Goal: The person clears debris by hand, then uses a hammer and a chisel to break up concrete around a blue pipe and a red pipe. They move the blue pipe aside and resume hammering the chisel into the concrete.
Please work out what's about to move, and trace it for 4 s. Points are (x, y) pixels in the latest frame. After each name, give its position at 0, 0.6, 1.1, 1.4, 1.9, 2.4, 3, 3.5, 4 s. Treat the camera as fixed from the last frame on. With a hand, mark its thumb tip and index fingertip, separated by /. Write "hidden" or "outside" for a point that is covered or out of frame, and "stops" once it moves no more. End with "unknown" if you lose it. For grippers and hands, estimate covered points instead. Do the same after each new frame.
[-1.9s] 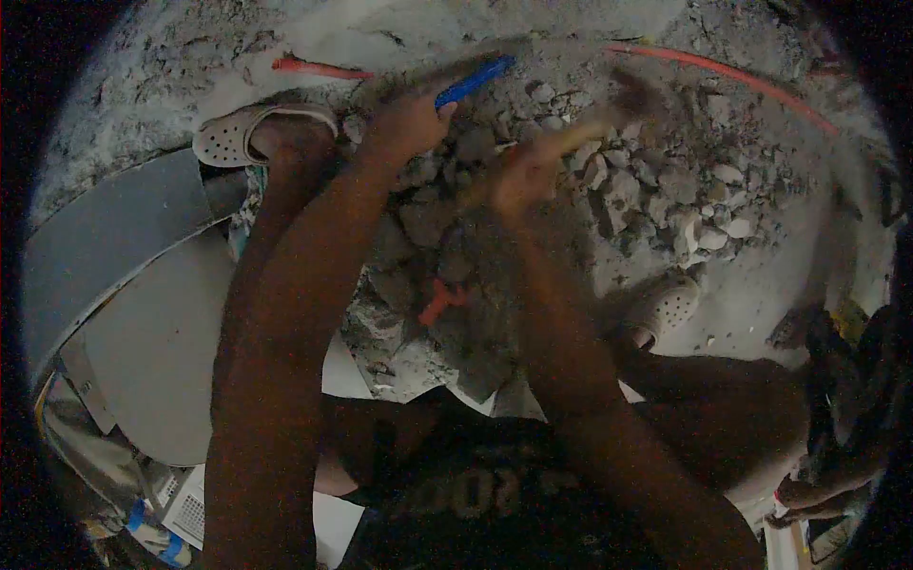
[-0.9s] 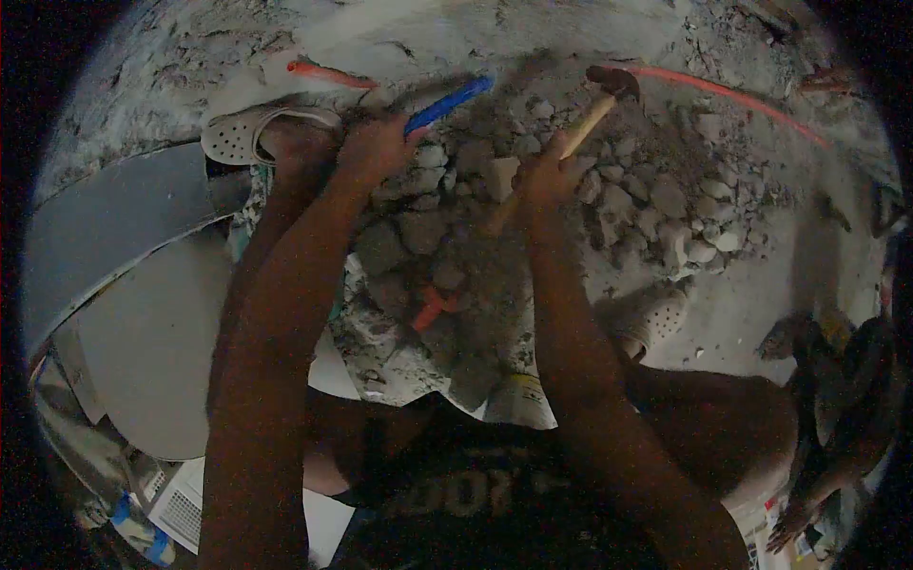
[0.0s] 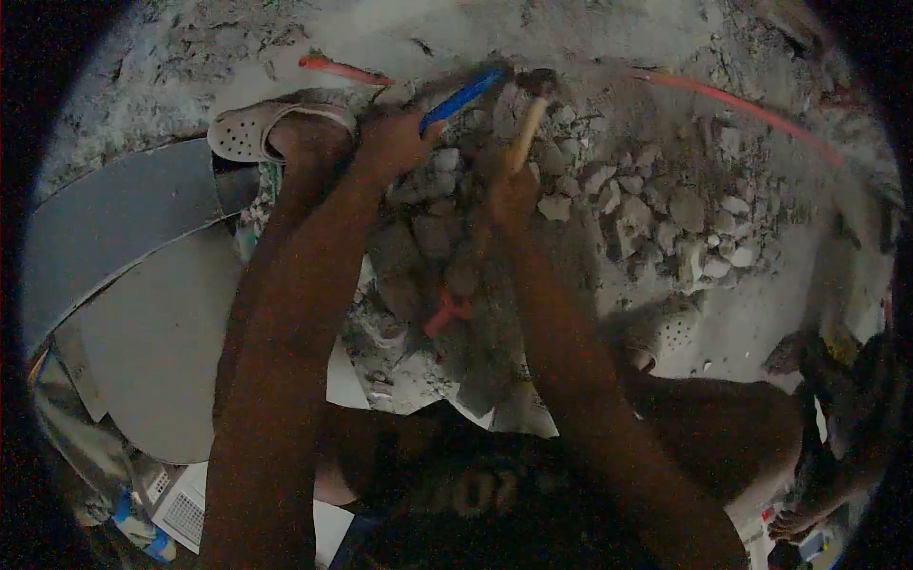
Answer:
blue pipe piece: (451, 104) (457, 113) (450, 116) (440, 119) (434, 108) (437, 110) (439, 102) (445, 114) (428, 119)
claw hammer with wooden handle: (521, 148) (562, 133) (566, 139) (508, 142) (519, 134) (564, 145) (554, 137) (562, 142) (532, 135)
left hand: (441, 123)/(418, 123) (443, 136)/(419, 136) (439, 131)/(418, 134) (426, 133)/(410, 130) (422, 124)/(408, 130) (425, 124)/(409, 131) (425, 121)/(410, 126) (431, 135)/(413, 134) (418, 134)/(401, 135)
right hand: (501, 157)/(500, 176) (534, 143)/(533, 172) (528, 155)/(520, 166) (494, 154)/(494, 163) (494, 158)/(500, 169) (515, 157)/(509, 167) (533, 150)/(528, 164) (536, 150)/(540, 177) (514, 155)/(512, 170)

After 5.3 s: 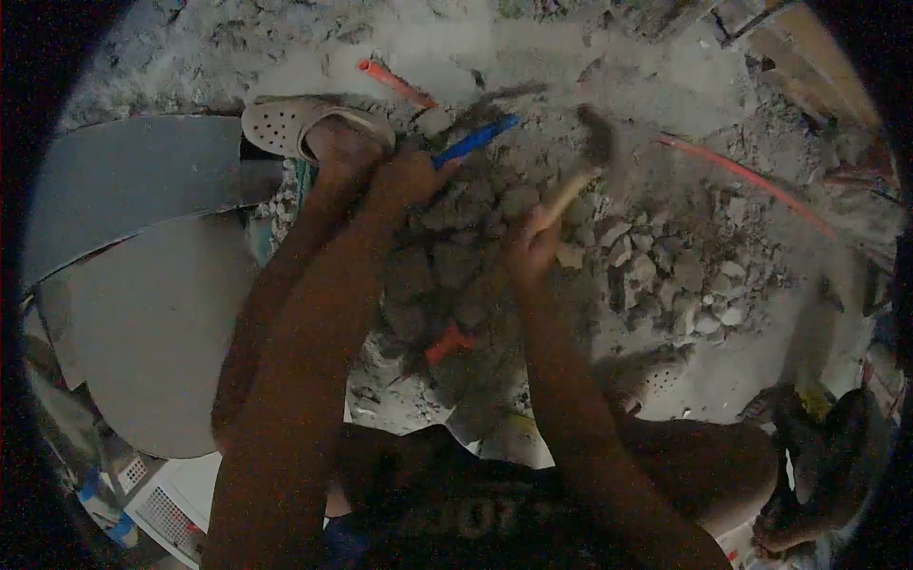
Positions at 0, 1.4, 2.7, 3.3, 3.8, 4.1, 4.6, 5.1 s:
blue pipe piece: (468, 144) (482, 143) (497, 147) (502, 152) (490, 142) (486, 143) (496, 145) (500, 147)
claw hammer with wooden handle: (562, 199) (535, 191) (557, 184) (614, 198) (574, 196) (552, 192) (562, 199) (565, 200)
left hand: (455, 156)/(424, 163) (476, 164)/(455, 170) (466, 175)/(454, 164) (465, 171)/(456, 167) (455, 164)/(441, 159) (456, 163)/(443, 158) (455, 167)/(446, 154) (461, 169)/(456, 159)
right hand: (541, 203)/(527, 216) (516, 211)/(523, 219) (550, 205)/(541, 217) (596, 209)/(577, 224) (552, 212)/(548, 216) (538, 213)/(550, 211) (550, 215)/(549, 224) (547, 216)/(551, 227)

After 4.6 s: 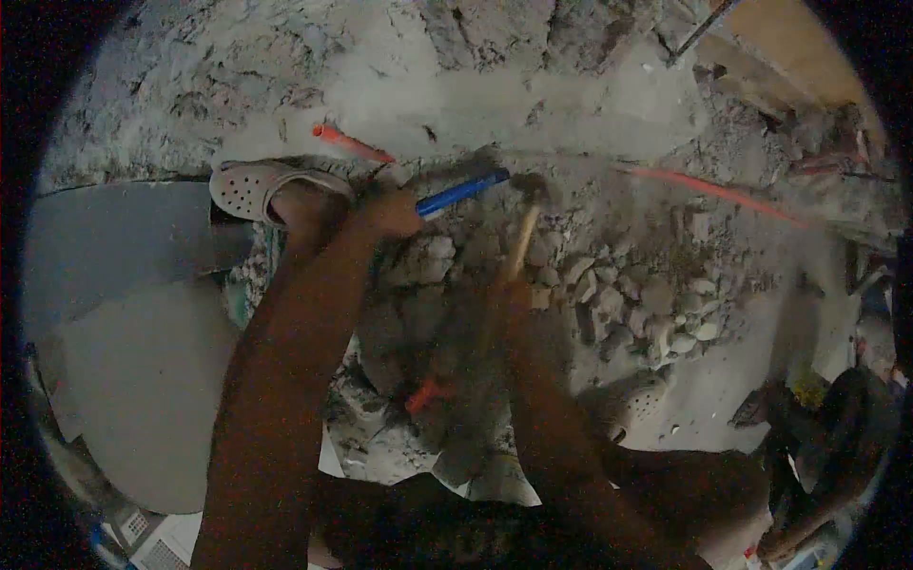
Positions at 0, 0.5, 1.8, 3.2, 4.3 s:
blue pipe piece: (454, 195) (458, 197) (390, 210) (326, 129) (311, 151)
claw hammer with wooden handle: (521, 244) (525, 243) (570, 242) (564, 245) (567, 250)
left hand: (416, 221)/(406, 208) (421, 223)/(416, 213) (347, 229)/(340, 207) (355, 174)/(350, 172) (349, 182)/(337, 185)
right hand: (510, 261)/(511, 269) (508, 262)/(513, 272) (542, 251)/(545, 266) (537, 252)/(539, 266) (544, 255)/(547, 267)

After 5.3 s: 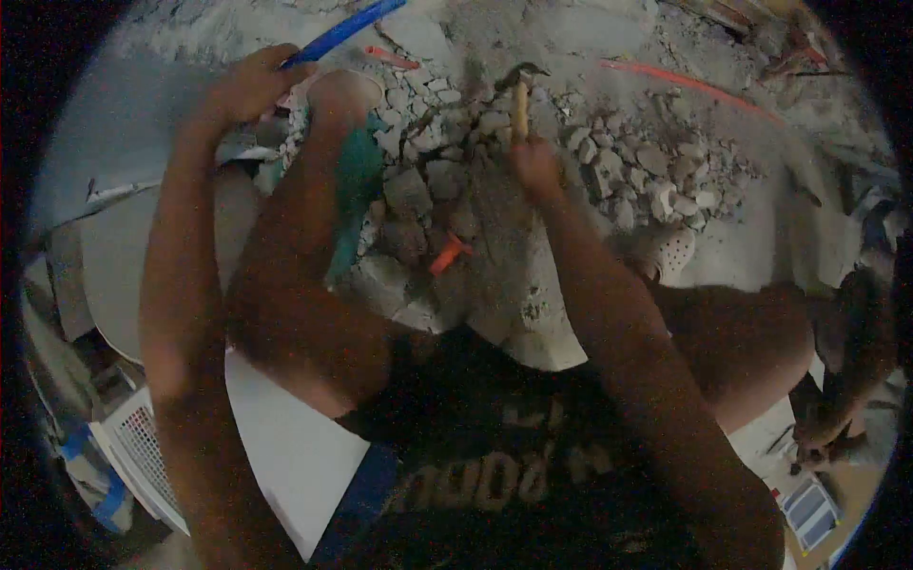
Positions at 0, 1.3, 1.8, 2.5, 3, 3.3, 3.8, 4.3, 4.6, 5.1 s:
blue pipe piece: (334, 37) (287, 36) (303, 32) (309, 24) (306, 22) (289, 37) (301, 34) (315, 62) hidden hidden
claw hammer with wooden handle: (521, 125) (469, 77) (456, 83) (488, 86) (476, 115) (510, 135) (478, 112) hidden hidden hidden
left hand: (313, 66)/(302, 64) (260, 70)/(255, 65) (264, 86)/(262, 77) (266, 80)/(265, 73) (256, 88)/(250, 83) (247, 99)/(245, 92) (267, 85)/(267, 80) (289, 130)/(276, 109) (91, 427)/(72, 347) unknown
right hand: (512, 136)/(523, 145) (467, 107)/(478, 102) (464, 99)/(474, 91) (492, 105)/(494, 114) (452, 123)/(451, 102) (507, 140)/(508, 125) (466, 116)/(478, 104) (537, 224)/(544, 198) (559, 223)/(566, 209) (587, 231)/(592, 221)

